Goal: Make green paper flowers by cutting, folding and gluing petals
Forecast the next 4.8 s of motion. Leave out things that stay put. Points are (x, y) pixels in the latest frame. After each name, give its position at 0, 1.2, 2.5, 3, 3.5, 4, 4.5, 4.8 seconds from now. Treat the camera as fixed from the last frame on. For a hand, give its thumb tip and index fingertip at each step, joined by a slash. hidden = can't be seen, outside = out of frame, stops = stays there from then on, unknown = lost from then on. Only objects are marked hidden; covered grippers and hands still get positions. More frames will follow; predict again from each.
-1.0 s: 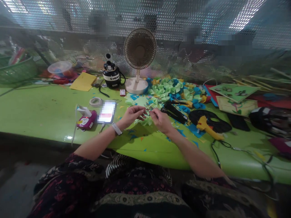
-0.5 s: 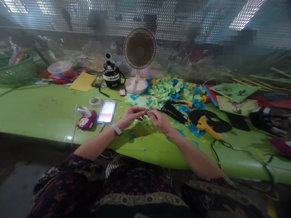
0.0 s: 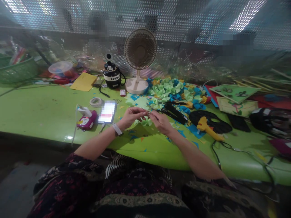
right hand: (149, 115)/(150, 120) (150, 114)/(145, 112) stops

